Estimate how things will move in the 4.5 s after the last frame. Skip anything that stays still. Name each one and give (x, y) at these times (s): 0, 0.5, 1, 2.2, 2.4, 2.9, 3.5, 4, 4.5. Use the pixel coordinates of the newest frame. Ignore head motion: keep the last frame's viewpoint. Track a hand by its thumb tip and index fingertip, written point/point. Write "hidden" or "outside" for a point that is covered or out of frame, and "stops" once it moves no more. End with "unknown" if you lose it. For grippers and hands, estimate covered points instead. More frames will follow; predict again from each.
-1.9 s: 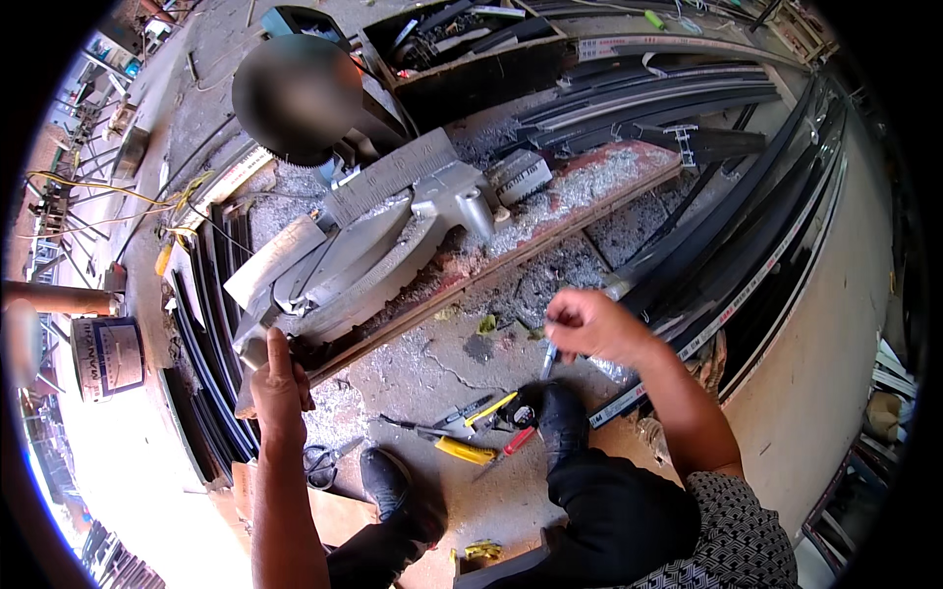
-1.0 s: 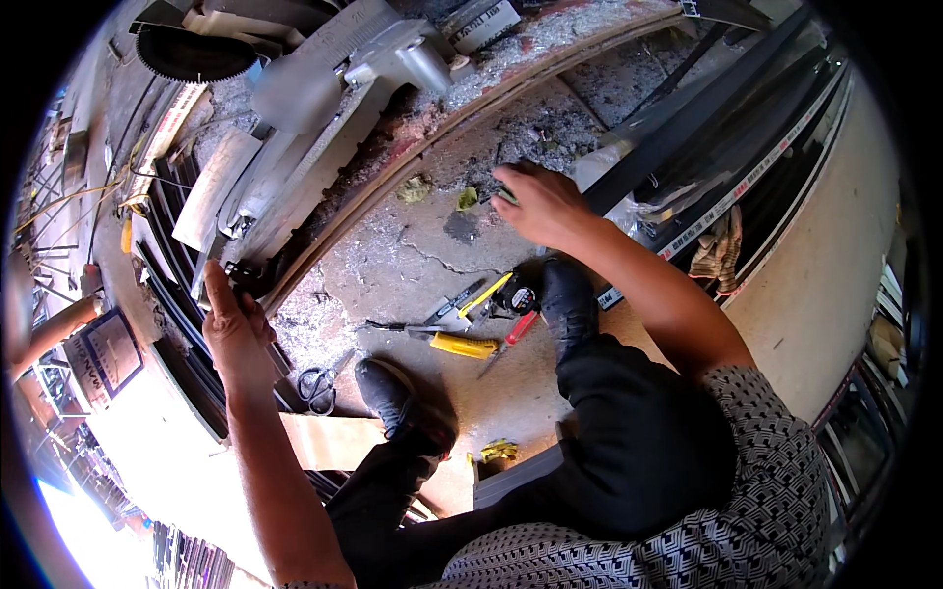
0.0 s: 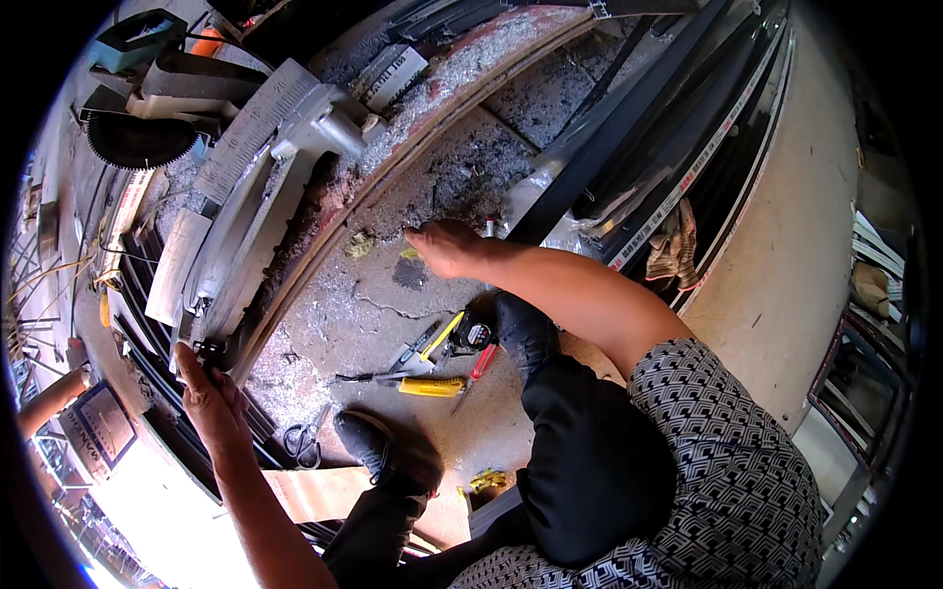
miter saw on wooden base board: (253, 209) (253, 204) (240, 235) (237, 237) (227, 223) (199, 194) (171, 177) (161, 184) (157, 188)
small green leaf: (411, 252) (407, 218) (304, 67) hidden hidden hidden hidden hidden hidden
left hand: (181, 348)/(208, 378) (183, 338)/(221, 374) (186, 344)/(229, 384) (178, 340)/(212, 382) (156, 329)/(188, 371) (114, 299)/(147, 353) (94, 266)/(128, 327) (83, 265)/(115, 320) (83, 270)/(113, 329)
right hand: (425, 252)/(418, 239) (461, 222)/(475, 211) (396, 159)/(387, 114) (384, 186)/(384, 127) (373, 169)/(376, 109) (351, 131)/(355, 68) (337, 101)/(352, 42) (331, 90)/(351, 30) (339, 92)/(356, 29)

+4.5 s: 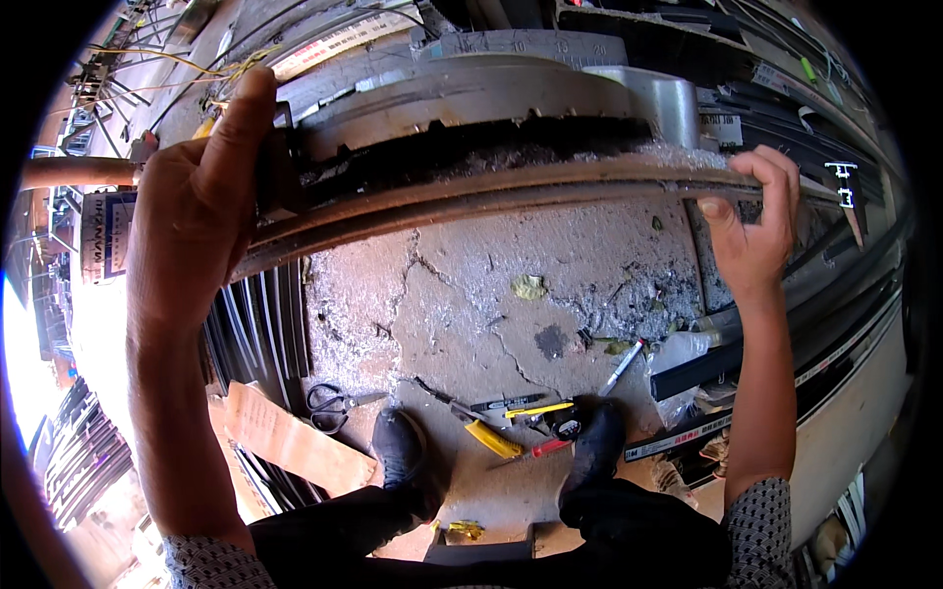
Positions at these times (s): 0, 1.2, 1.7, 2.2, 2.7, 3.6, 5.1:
miter saw on wooden base board: (479, 103) (485, 91) (504, 104) (467, 85) (438, 61) (439, 105) (365, 117)
left hand: (257, 93)/(247, 211) (198, 146)/(218, 79) (204, 168)/(211, 116) (214, 72)/(260, 134) (246, 11)/(256, 128) (255, 60)/(275, 185) (239, 283)/(186, 243)
right hand: (694, 200)/(738, 158) (701, 189)/(736, 148) (695, 202)/(729, 156) (702, 187)/(729, 146) (716, 167)/(738, 128) (704, 193)/(730, 152) (733, 188)/(757, 155)

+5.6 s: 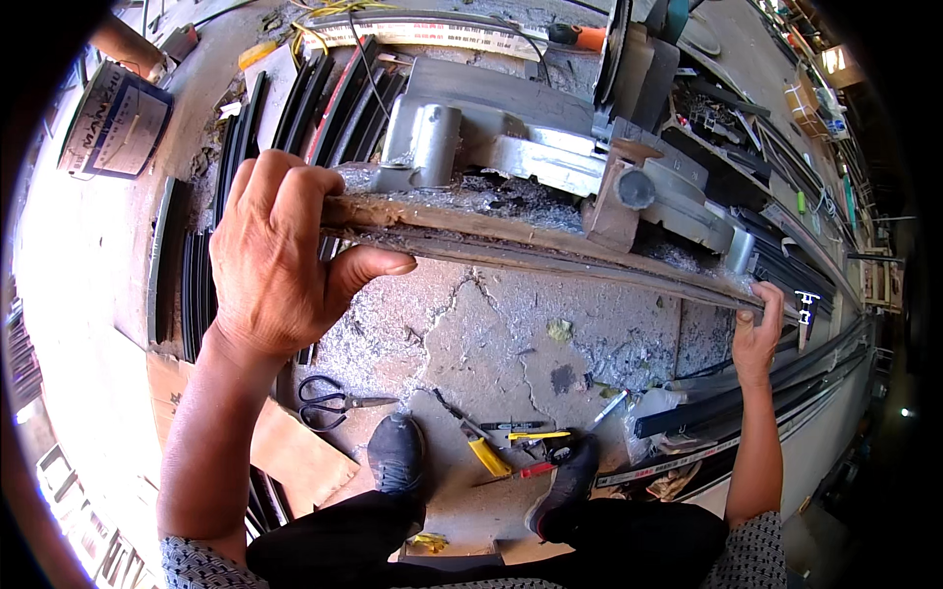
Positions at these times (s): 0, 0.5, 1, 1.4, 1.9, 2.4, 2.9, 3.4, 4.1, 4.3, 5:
miter saw on wooden base board: (575, 165) (633, 182) (617, 178) (589, 172) (568, 171) (587, 187) (605, 190) (593, 209) (585, 232) (584, 246) (599, 279)
left hand: (416, 266)/(331, 181) (412, 246)/(323, 174) (418, 235)/(337, 167) (421, 244)/(337, 176) (415, 248)/(333, 184) (424, 261)/(341, 187) (426, 271)/(343, 193) (424, 288)/(348, 218) (416, 306)/(363, 253) (417, 317)/(361, 271) (421, 350)/(366, 312)
right hand: (741, 308)/(758, 286) (736, 296)/(753, 277) (755, 292)/(772, 248) (643, 200)/(687, 148) (602, 168)/(648, 156) (638, 185)/(671, 196) (667, 205)/(701, 219) (630, 229)/(681, 224) (613, 243)/(648, 256) (614, 266)/(646, 283) (660, 307)/(688, 325)

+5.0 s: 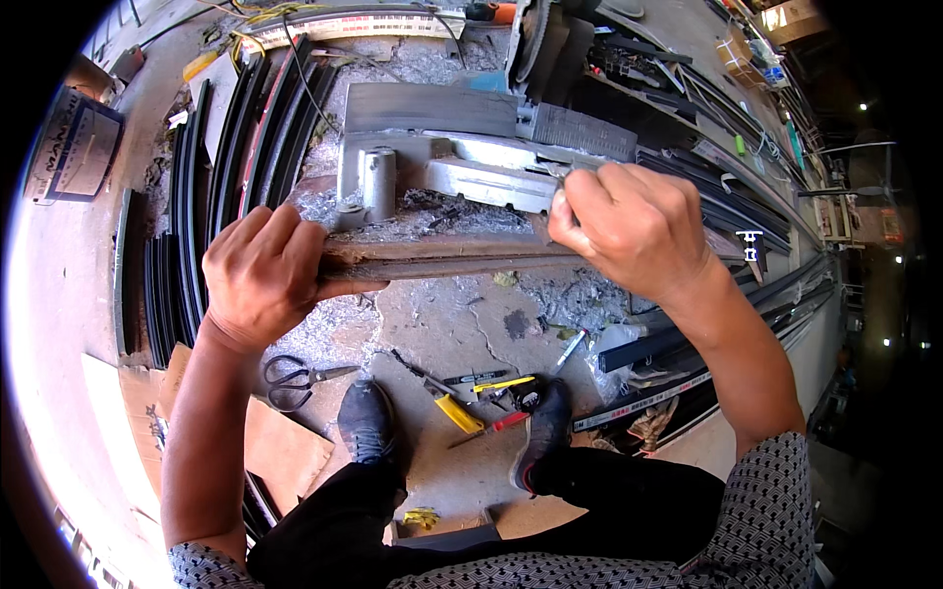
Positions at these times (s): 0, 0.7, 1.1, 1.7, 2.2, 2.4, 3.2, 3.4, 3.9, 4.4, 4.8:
miter saw on wooden base board: (501, 177) (484, 176) (528, 148) (579, 161) (558, 126) (558, 124) (566, 123) (564, 125) (534, 127) (542, 122) (552, 127)
left hand: (357, 280)/(302, 245) (363, 283)/(301, 254) (381, 255)/(314, 212) (391, 262)/(332, 193) (364, 224)/(301, 164) (364, 227)/(301, 166) (360, 217)/(297, 156) (361, 218)/(301, 157) (373, 218)/(309, 168) (370, 195)/(304, 156) (369, 189)/(303, 155)
right hand: (568, 196)/(598, 206) (584, 191)/(615, 206) (658, 155)/(687, 172) (669, 171)/(693, 183) (658, 129)/(676, 139) (658, 132)/(675, 140) (655, 117)/(676, 133) (656, 124)/(676, 136) (657, 130)/(664, 134) (653, 116)/(664, 124) (653, 116)/(665, 118)

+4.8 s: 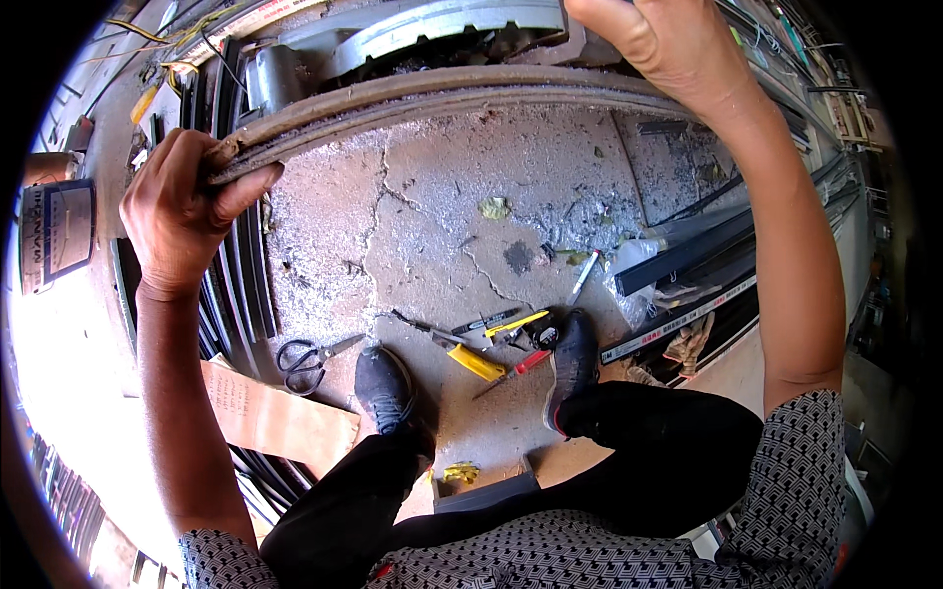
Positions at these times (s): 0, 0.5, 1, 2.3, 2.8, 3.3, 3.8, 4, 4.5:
miter saw on wooden base board: (442, 32) (424, 87) (428, 83) (293, 134) (563, 96) (616, 55) (596, 29) (579, 18) (601, 36)
white marker pen: (584, 275) (584, 275) (584, 275) (584, 275) (585, 264) (578, 266) (528, 284) (505, 290) (512, 296)
left hand: (279, 170)/(208, 165) (276, 140)/(213, 122) (275, 135)/(217, 111) (586, 90)/outside (557, 88)/outside (557, 93)/outside (561, 105)/outside (563, 112)/outside (563, 127)/outside
right hand: outside outside outside (734, 60)/(714, 65) (562, 275)/(581, 271) (559, 279)/(572, 281) (511, 308)/(522, 313) (512, 292)/(523, 289) (489, 304)/(494, 297)

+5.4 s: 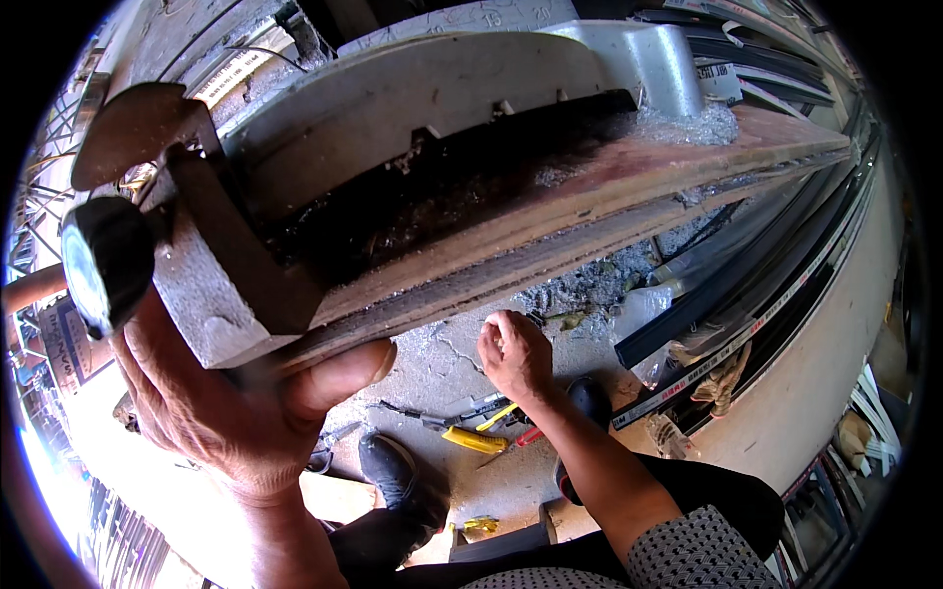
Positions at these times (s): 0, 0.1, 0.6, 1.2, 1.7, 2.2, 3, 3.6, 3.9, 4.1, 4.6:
miter saw on wooden base board: (427, 133) (427, 131) (428, 132) (410, 136) (431, 118) (425, 91) (407, 73) (419, 74) (390, 88) (410, 108) (385, 134)
thin metal rod: (649, 234) (649, 234) (649, 234) (649, 234) (650, 227) (653, 214) (647, 205) (638, 222) (637, 234) (635, 254) (702, 398)
left hand: (380, 342)/(132, 234) (381, 344)/(130, 233) (381, 343)/(137, 237) (397, 338)/(152, 218) (366, 327)/(135, 237) (322, 313)/(133, 232) (320, 309)/(142, 210) (327, 298)/(140, 202) (343, 284)/(145, 194) (363, 284)/(152, 183) (388, 283)/(169, 161)
right hand: (487, 329)/(493, 325) (495, 317)/(501, 313) (617, 236)/(629, 225) (652, 244)/(660, 236) (650, 244)/(652, 237) (634, 242)/(644, 236) (629, 247)/(639, 248) (597, 286)/(608, 277) (611, 278)/(614, 285) (608, 296)/(613, 305) (714, 342)/(713, 347)

